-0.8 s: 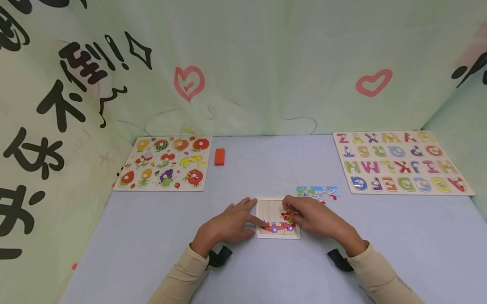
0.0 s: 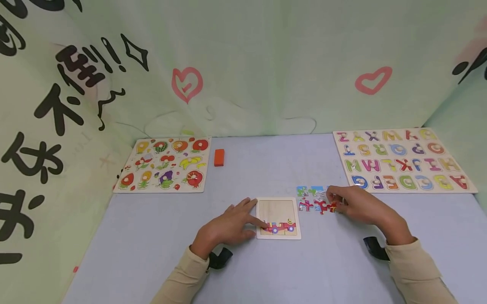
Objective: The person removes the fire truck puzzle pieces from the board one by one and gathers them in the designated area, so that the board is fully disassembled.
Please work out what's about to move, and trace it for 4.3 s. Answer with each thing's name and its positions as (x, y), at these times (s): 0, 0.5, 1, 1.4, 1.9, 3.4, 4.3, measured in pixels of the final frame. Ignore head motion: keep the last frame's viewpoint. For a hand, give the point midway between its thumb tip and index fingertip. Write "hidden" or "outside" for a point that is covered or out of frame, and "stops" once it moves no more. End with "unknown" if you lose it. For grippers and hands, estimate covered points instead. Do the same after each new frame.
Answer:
right hand: (337, 204) (337, 205) (335, 205) (335, 205) (335, 203) (272, 228) (272, 223)

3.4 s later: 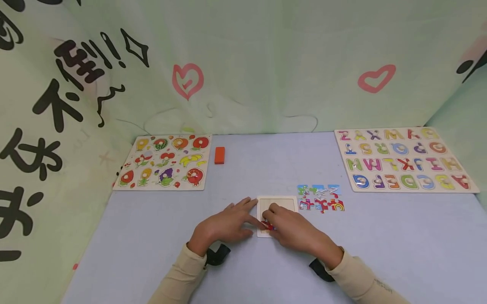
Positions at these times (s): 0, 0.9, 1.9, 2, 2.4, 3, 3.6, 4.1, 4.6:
red puzzle piece with truck front bumper: (267, 226) (267, 224) (281, 212) (293, 208) (310, 218) (307, 219) stops
right hand: (273, 226) (273, 222) (285, 211) (296, 207) (313, 215) (307, 214) (308, 215) (308, 214) (307, 210)

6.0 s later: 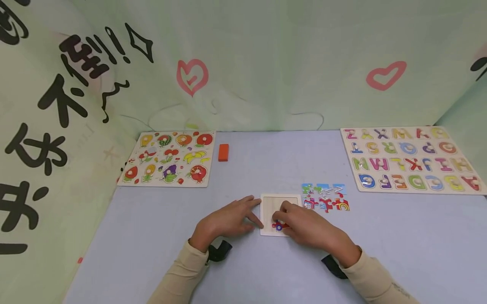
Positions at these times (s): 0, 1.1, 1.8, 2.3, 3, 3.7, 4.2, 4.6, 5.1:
red puzzle piece with truck front wheel: (279, 225) (280, 226) (279, 226) (307, 208) (326, 220) (326, 219) (325, 219) (325, 219) hidden
right hand: (284, 224) (284, 224) (284, 224) (311, 208) (333, 219) (327, 217) (327, 218) (324, 215) (297, 218)

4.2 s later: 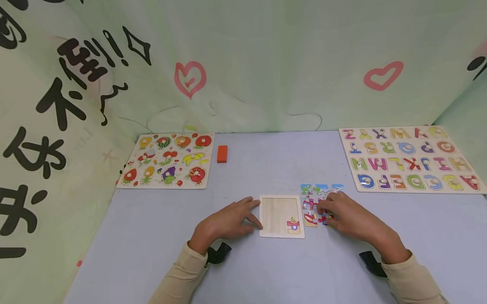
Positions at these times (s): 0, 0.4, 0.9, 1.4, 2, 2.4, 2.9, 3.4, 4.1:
red puzzle piece with truck rear wheel: (293, 225) (293, 225) (293, 225) (293, 225) (293, 226) (293, 225) (292, 224) (347, 202) hidden
right hand: (326, 218) (324, 216) (296, 218) (297, 225) (294, 225) (294, 226) (297, 225) (341, 204) unknown

